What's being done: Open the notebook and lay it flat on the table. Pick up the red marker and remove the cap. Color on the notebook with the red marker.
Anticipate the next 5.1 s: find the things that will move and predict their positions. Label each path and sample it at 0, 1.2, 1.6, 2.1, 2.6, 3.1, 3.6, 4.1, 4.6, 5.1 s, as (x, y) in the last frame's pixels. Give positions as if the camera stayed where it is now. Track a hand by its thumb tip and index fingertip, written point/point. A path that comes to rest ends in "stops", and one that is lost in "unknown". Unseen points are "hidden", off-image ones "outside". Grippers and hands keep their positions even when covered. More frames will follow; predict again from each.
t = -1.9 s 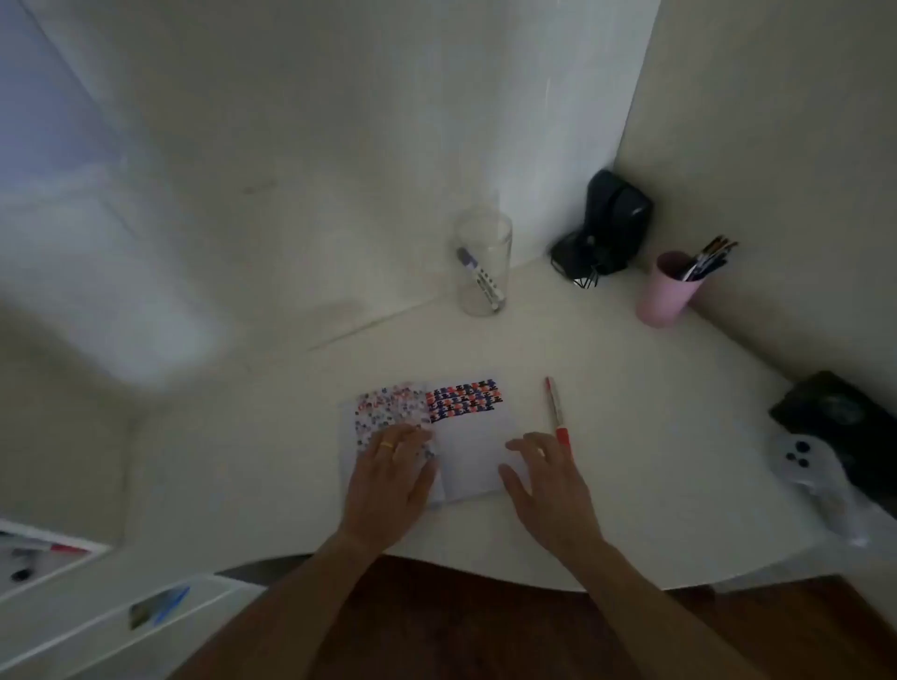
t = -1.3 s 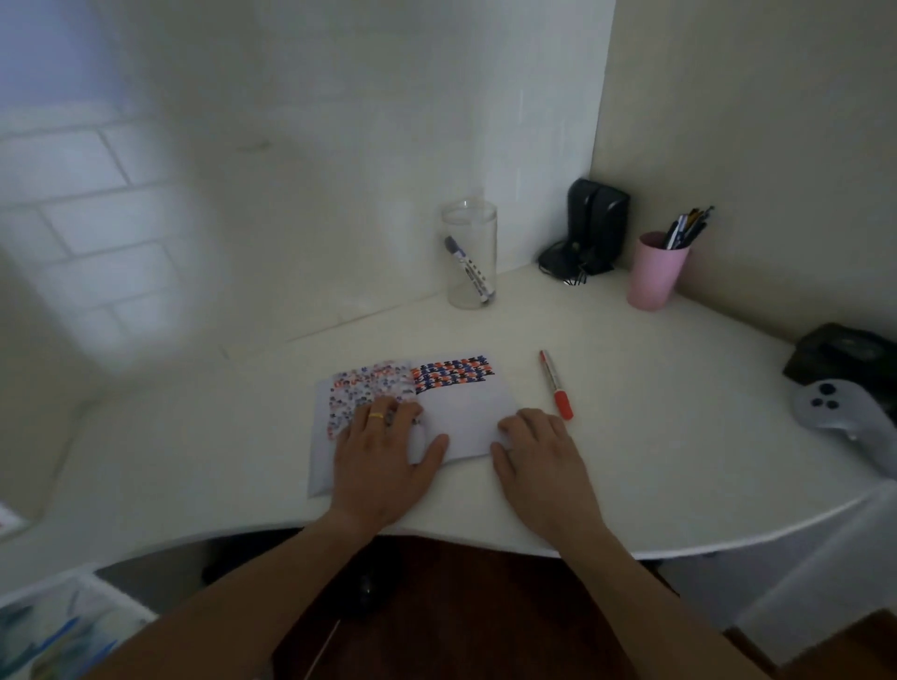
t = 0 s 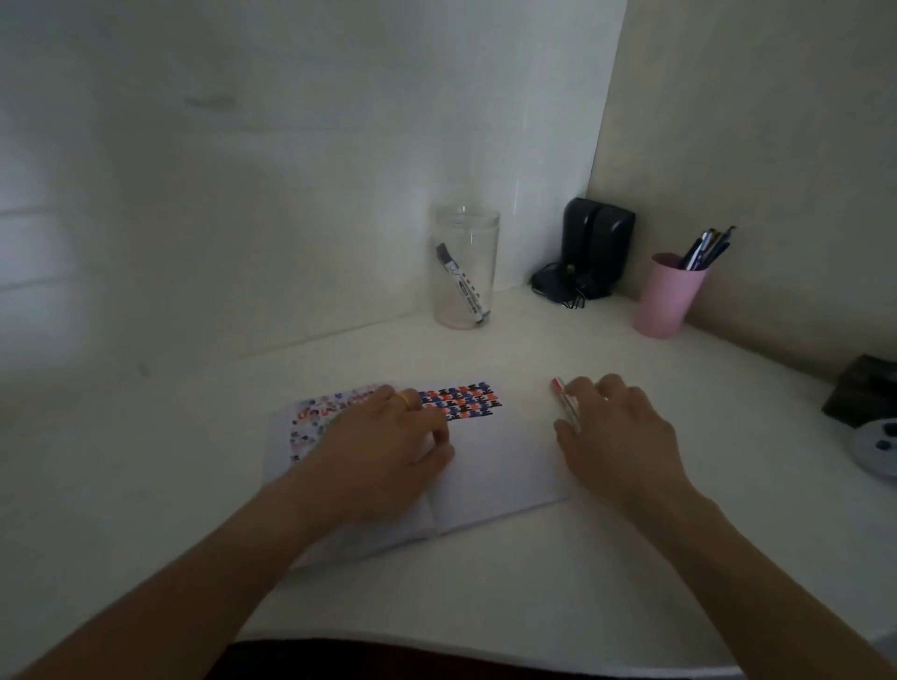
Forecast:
red and white marker: (569, 408) (503, 356) (508, 354) (512, 352) (572, 333) (537, 359) (553, 380) stops
red marker cap: hidden (452, 380) (464, 372) (468, 366) (422, 342) (438, 394) stops
left hand: (450, 439)/(438, 442) (466, 383)/(453, 368) (464, 361)/(452, 382) (467, 352)/(450, 372) (421, 335)/(422, 357) (446, 391)/(456, 381) (448, 397)/(459, 387) stops
right hand: (562, 417)/(570, 382) (484, 357)/(471, 359) (485, 350)/(479, 367) (485, 341)/(486, 367) (552, 315)/(539, 331) (501, 363)/(500, 369) (512, 391)/(511, 390) stops

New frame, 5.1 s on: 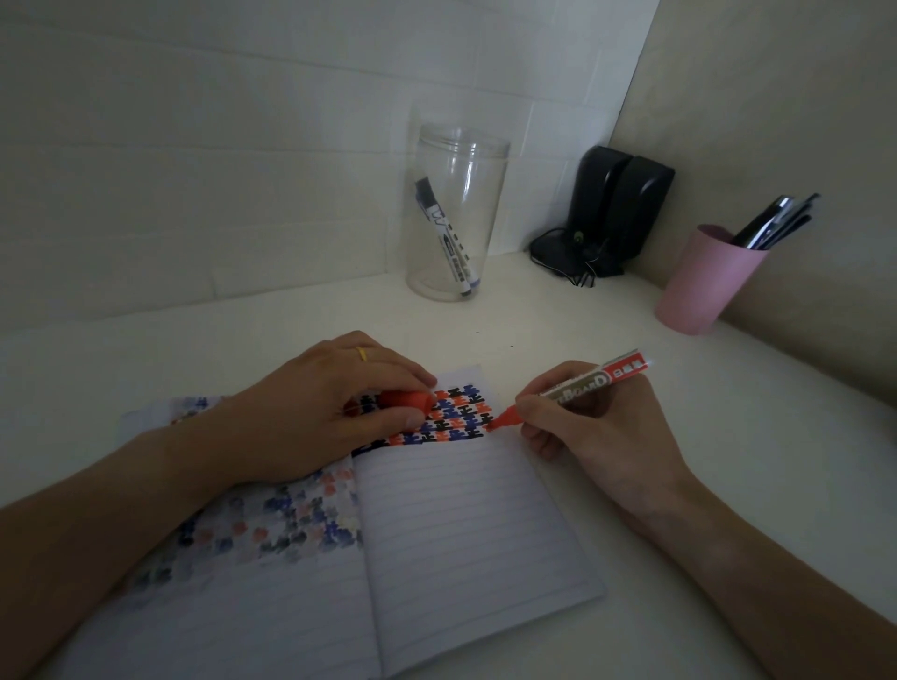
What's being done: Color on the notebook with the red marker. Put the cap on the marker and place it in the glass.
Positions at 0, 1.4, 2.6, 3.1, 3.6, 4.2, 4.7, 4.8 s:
red and white marker: (570, 391) (568, 363) (514, 396) (513, 400) (517, 425) (506, 156) (481, 188) (479, 215)
red marker cap: (405, 401) (411, 401) (415, 388) (419, 395) (425, 383) (562, 110) (483, 120) (477, 131)
left hand: (422, 412)/(438, 395) (425, 404)/(442, 392) (435, 402)/(442, 354) (432, 397)/(435, 389) (436, 386)/(444, 364) (362, 335)/(389, 296) (354, 334)/(373, 299) (354, 337)/(376, 300)
right hand: (520, 405)/(521, 408) (539, 372)/(522, 364) (512, 399)/(495, 386) (515, 411)/(500, 390) (501, 399)/(505, 406) (518, 144)/(573, 77) (489, 110)/(479, 86) (490, 114)/(474, 101)

